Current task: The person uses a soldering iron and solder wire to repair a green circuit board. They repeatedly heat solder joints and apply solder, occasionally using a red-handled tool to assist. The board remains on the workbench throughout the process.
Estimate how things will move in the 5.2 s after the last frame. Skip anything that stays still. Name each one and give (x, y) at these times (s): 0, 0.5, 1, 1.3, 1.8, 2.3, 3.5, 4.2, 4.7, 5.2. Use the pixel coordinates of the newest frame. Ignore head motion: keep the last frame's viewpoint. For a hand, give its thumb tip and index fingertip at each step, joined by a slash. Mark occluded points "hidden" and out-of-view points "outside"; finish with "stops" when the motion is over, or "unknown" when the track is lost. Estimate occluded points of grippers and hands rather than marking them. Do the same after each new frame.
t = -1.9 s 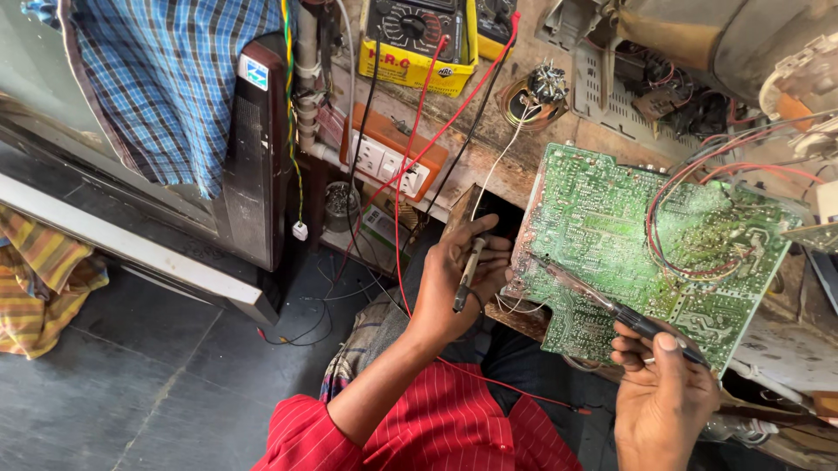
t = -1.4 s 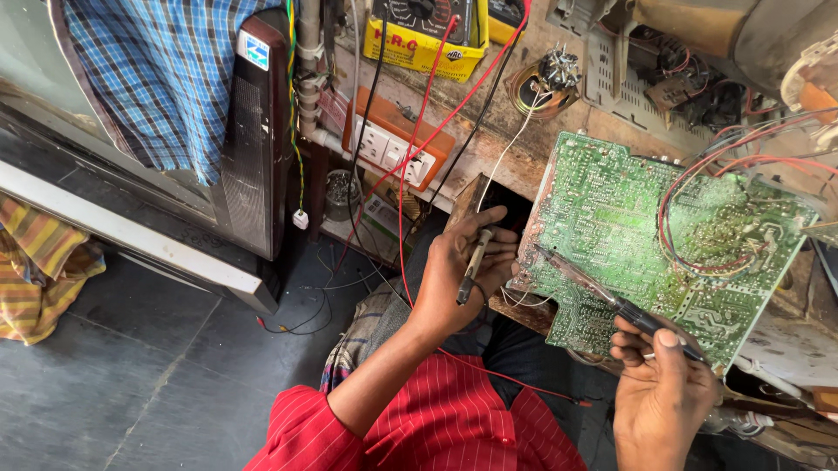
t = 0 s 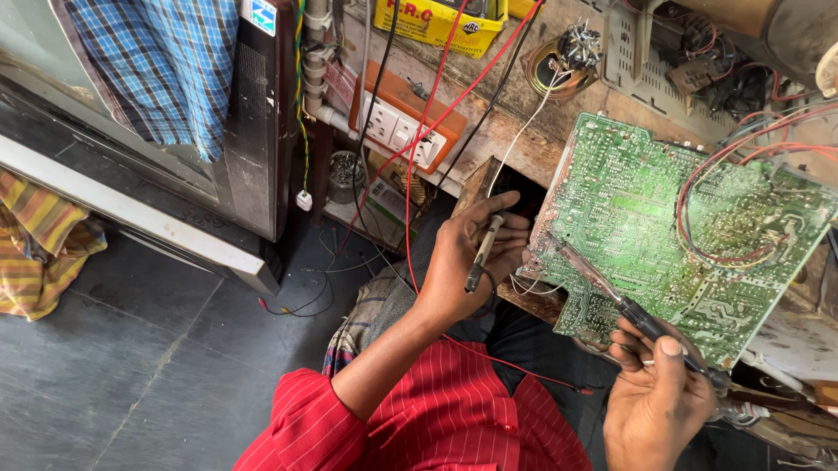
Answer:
black-handled soldering iron: (626, 306) (618, 315) (596, 325) (639, 322) (635, 319) (704, 351) (738, 352) (695, 332) (740, 321) (783, 258)
large green circuit board: (681, 239) (676, 237) (680, 242) (684, 245) (691, 248) (687, 256) stops
right hand: (669, 338)/(650, 324) (655, 351)/(641, 332) (615, 372)/(626, 348) (679, 365)/(664, 344) (676, 358)/(662, 336) (745, 394)/(734, 380) (788, 398)/(768, 377) (749, 371)/(726, 367) (783, 370)/(774, 347) (827, 302)/(822, 285)

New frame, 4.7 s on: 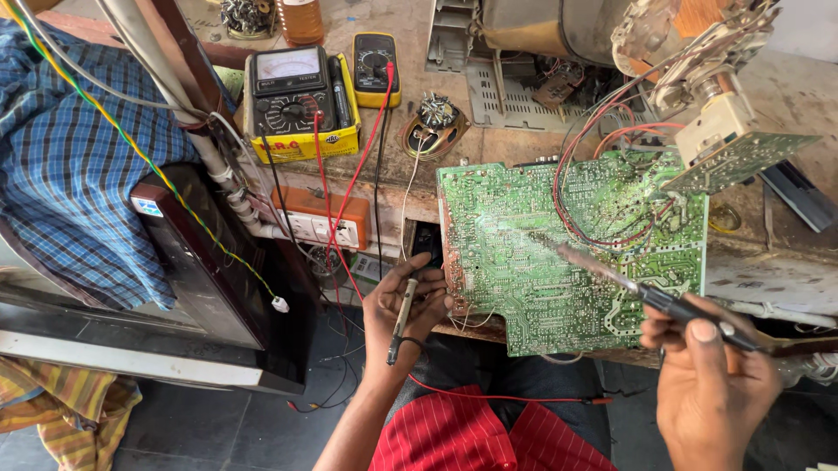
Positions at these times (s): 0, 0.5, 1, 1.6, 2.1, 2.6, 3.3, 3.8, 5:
black-handled soldering iron: (644, 293) (633, 229) (618, 229) (616, 223) (622, 219) (627, 218) (637, 239) (572, 297) (559, 296)
large green circuit board: (574, 251) (572, 250) (570, 253) (568, 252) (569, 250) (569, 249) (566, 248) (553, 247) (538, 255)
right hand: (696, 328)/(685, 308) (678, 256)/(678, 240) (653, 257)/(657, 240) (654, 251)/(656, 236) (668, 244)/(667, 230) (673, 240)/(664, 229) (696, 257)/(680, 261) (616, 319)/(603, 311) (607, 317)/(599, 308)

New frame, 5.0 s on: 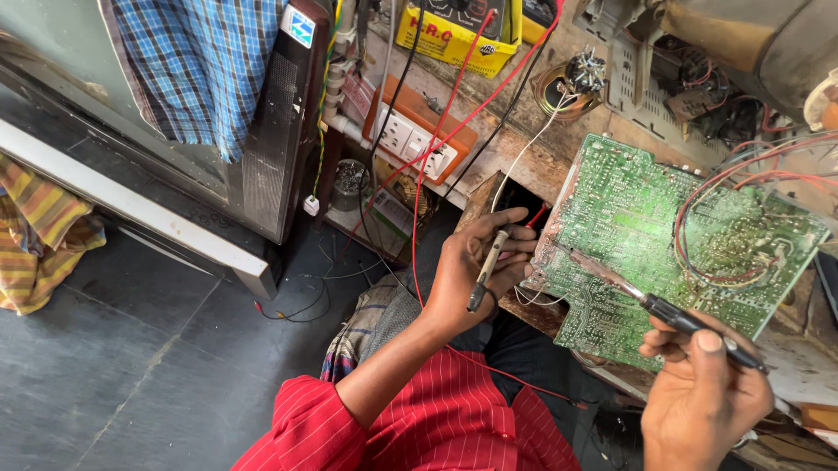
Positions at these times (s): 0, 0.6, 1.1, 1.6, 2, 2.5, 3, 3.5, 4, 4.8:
black-handled soldering iron: (651, 304) (628, 320) (600, 337) (577, 338) (577, 338) (598, 339) (621, 337) (718, 313) (740, 313) (731, 274)
large green circuit board: (673, 259) (676, 258) (674, 257) (674, 254) (674, 253) (675, 253) (684, 258) (690, 264) stops
right hand: (703, 341)/(690, 330) (668, 354)/(650, 336) (619, 384)/(629, 358) (577, 381)/(600, 356) (580, 381)/(602, 356) (607, 387)/(621, 361) (648, 382)/(650, 358) (746, 375)/(745, 342) (769, 374)/(764, 345) (762, 320)/(747, 297)

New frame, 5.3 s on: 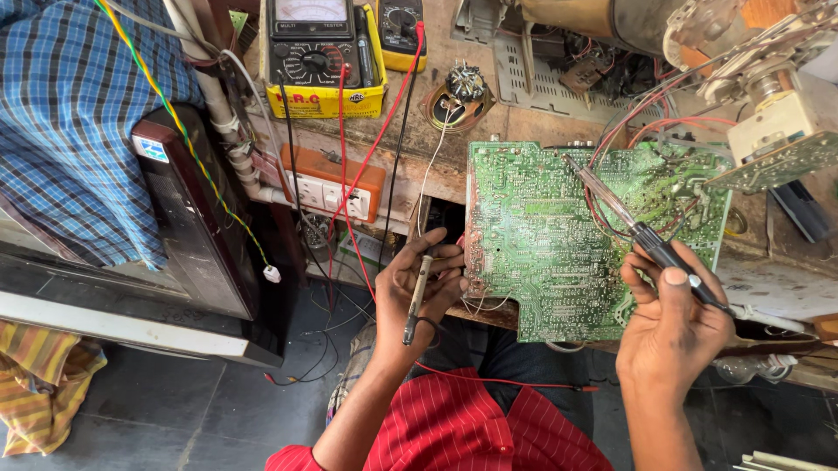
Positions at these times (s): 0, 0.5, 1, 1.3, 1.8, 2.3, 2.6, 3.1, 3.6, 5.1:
black-handled soldering iron: (642, 233) (640, 230) (642, 230) (641, 229) (642, 231) (644, 230) (641, 227) (637, 245) (615, 260) (580, 225)
large green circuit board: (594, 241) (594, 238) (595, 237) (594, 236) (595, 237) (596, 238) (595, 238) (588, 238) (579, 228) (574, 233)
right hand: (673, 269)/(670, 246) (677, 267)/(669, 249) (682, 266)/(669, 250) (679, 269)/(670, 251) (670, 273)/(673, 248) (673, 270)/(675, 246) (679, 265)/(670, 242) (689, 274)/(666, 267) (674, 275)/(649, 274) (644, 214)/(624, 221)

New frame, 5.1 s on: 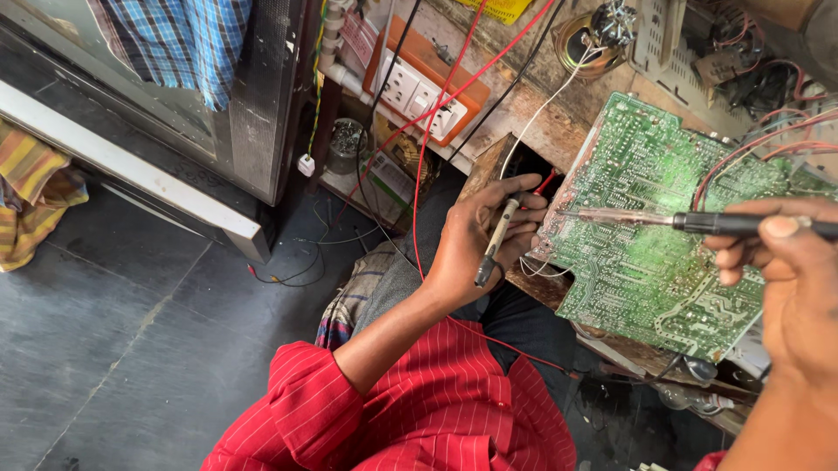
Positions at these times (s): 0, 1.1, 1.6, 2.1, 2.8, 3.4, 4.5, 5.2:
black-handled soldering iron: (687, 222) (686, 173) (687, 196) (658, 295) (621, 339) (581, 320) (683, 387) (816, 358)
beige pen-shaped probe with black end: (496, 242) (499, 244) (500, 245) (499, 245) (476, 234) (503, 256) (501, 253) hidden
large green circuit board: (681, 229) (679, 227) (677, 228) (679, 228) (707, 248) (726, 250) (724, 250) (638, 223)
left hand: (534, 239)/(536, 179) (536, 240)/(539, 180) (539, 241)/(537, 182) (537, 240)/(537, 182) (522, 212)/(521, 177) (552, 246)/(556, 198) (551, 256)/(557, 202) (561, 271)/(571, 226)
right hand: (771, 233)/(741, 233) (767, 149)/(770, 144) (777, 192)/(769, 194) (705, 329)/(701, 320) (618, 384)/(653, 371) (565, 358)/(607, 349) (676, 424)/(709, 413) (764, 367)/(795, 361)

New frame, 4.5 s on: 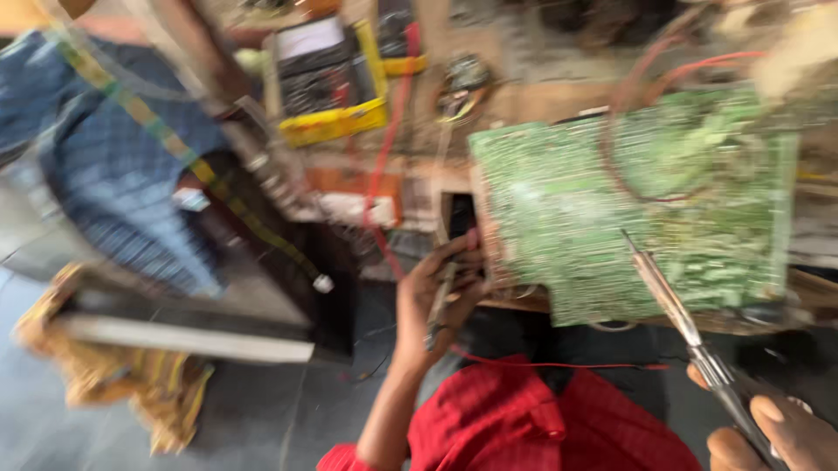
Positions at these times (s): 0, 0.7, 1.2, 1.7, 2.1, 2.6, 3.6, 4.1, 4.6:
black-handled soldering iron: (704, 358) outside outside outside outside outside outside outside outside
beige pen-shaped probe with black end: (440, 305) hidden hidden hidden hidden (427, 315) (437, 328) (443, 331) (447, 331)
large green circuit board: (635, 209) (572, 211) (575, 216) (578, 220) (580, 224) (586, 217) (595, 210) (604, 211) (611, 211)
left hand: (486, 288)/(470, 238) (542, 282)/(530, 236) unknown
right hand: (720, 403)/(741, 379) (804, 296)/(835, 275) outside outside outside outside outside outside outside

